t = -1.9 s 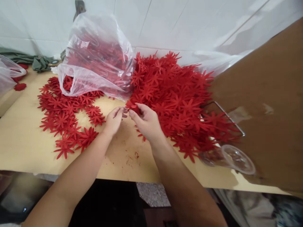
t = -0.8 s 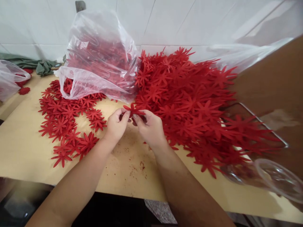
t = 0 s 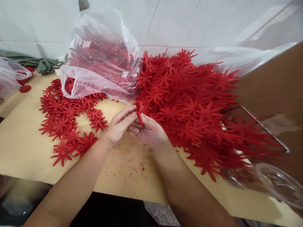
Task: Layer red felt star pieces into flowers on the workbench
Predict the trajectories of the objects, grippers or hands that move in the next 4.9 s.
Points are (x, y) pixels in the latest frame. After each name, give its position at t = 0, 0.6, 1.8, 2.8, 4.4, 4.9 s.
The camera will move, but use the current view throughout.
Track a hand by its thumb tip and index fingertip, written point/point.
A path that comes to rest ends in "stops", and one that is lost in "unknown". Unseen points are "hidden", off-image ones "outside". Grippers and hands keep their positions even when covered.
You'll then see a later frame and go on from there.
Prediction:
stack of red felt stars: (140, 113) (134, 114) (130, 113) (137, 128) hidden hidden
left hand: (136, 115)/(139, 108) (132, 114)/(136, 112) (127, 111)/(131, 112) (146, 125)/(143, 131) (138, 115)/(149, 108) (135, 115)/(153, 109)
right hand: (139, 115)/(138, 122) (144, 108)/(137, 112) (124, 129)/(127, 107) (139, 113)/(133, 123) (152, 111)/(139, 102) unknown

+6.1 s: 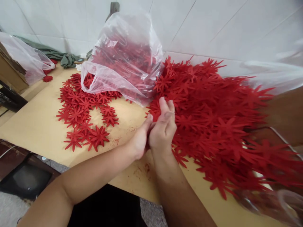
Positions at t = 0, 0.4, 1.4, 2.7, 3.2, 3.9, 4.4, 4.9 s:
stack of red felt stars: (151, 128) (151, 123) (154, 111) (143, 113) (143, 113) (148, 115) (145, 114) (145, 118)
left hand: (150, 115)/(169, 116) (144, 116)/(154, 107) (147, 109)/(148, 112) (143, 110)/(141, 112) (142, 111)/(140, 112) (146, 114)/(145, 113) (142, 110)/(140, 111) (147, 114)/(145, 113)
right hand: (168, 115)/(162, 97) (126, 128)/(128, 105) (150, 115)/(149, 112) (145, 117)/(145, 126) (146, 118)/(145, 118) (153, 114)/(153, 122) (149, 116)/(150, 121) (149, 117)/(150, 122)

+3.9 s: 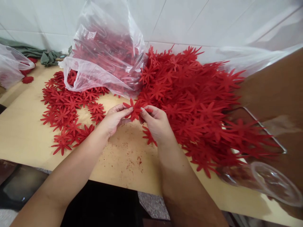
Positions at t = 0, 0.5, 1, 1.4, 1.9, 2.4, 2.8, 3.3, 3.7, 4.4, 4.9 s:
stack of red felt stars: (134, 110) (131, 108) (132, 112) (125, 110) (127, 112) (128, 110) (125, 110) (126, 110) (135, 113) (133, 111) (134, 117)
left hand: (132, 108)/(132, 108) (128, 105)/(126, 106) (133, 108)/(131, 108) (127, 108)/(123, 106) (129, 108)/(128, 107) (129, 107)/(126, 107) (127, 106)/(124, 106) (129, 105)/(126, 106) (137, 111)/(135, 105) (129, 107)/(127, 109) (139, 117)/(136, 113)
right hand: (138, 108)/(140, 116) (135, 110)/(137, 115) (136, 111)/(137, 116) (153, 105)/(154, 112) (135, 109)/(133, 109) (131, 115)/(135, 111) (139, 110)/(143, 109) (147, 102)/(145, 112) (133, 111)/(135, 114) (136, 111)/(135, 112) (157, 101)/(156, 106)

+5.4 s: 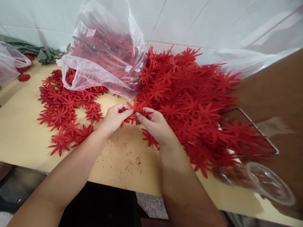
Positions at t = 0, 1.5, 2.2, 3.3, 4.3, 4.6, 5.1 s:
stack of red felt stars: (135, 110) (122, 108) (123, 105) (120, 110) (124, 111) (121, 108) (124, 111)
left hand: (134, 111)/(132, 112) (130, 106)/(129, 107) (122, 102)/(119, 106) (122, 101)/(121, 105) (125, 106)/(125, 107) (125, 111)/(124, 103) (126, 112)/(125, 108)
right hand: (134, 114)/(134, 116) (136, 113)/(133, 112) (140, 109)/(140, 114) (123, 121)/(124, 114) (183, 105)/(202, 95) (126, 121)/(130, 110) (170, 109)/(165, 101)

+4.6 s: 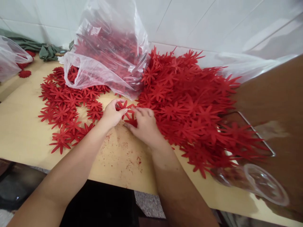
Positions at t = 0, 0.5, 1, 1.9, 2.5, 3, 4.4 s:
stack of red felt stars: (123, 108) (125, 110) (129, 111) (127, 103) (128, 104) (135, 111) (133, 109)
left hand: (127, 110)/(125, 102) (128, 111)/(127, 107) (129, 106)/(129, 110) (126, 102)/(126, 105) (126, 105)/(125, 104) (133, 108)/(134, 111) (130, 110)/(129, 109)
right hand: (127, 120)/(131, 109) (171, 110)/(166, 102) (126, 115)/(126, 111) (137, 110)/(137, 114) (179, 106)/(216, 98) (136, 110)/(135, 114) (166, 103)/(161, 104)

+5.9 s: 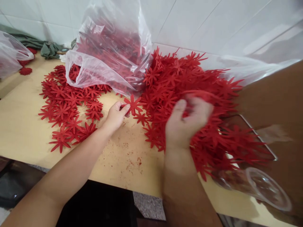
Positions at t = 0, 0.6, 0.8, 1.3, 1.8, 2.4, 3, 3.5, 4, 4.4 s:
stack of red felt stars: (133, 105) (138, 113) (142, 112) (143, 113) (144, 115) (141, 113) (139, 110) (134, 105) (144, 112) (142, 111)
left hand: (128, 105)/(128, 109) (137, 115)/(136, 115) (142, 115)/(136, 117) (142, 117)/(138, 117) (141, 115)/(137, 116) (132, 112)/(129, 112) (130, 110)/(127, 109) (126, 105)/(122, 106) (137, 115)/(136, 114) (141, 113)/(140, 110)

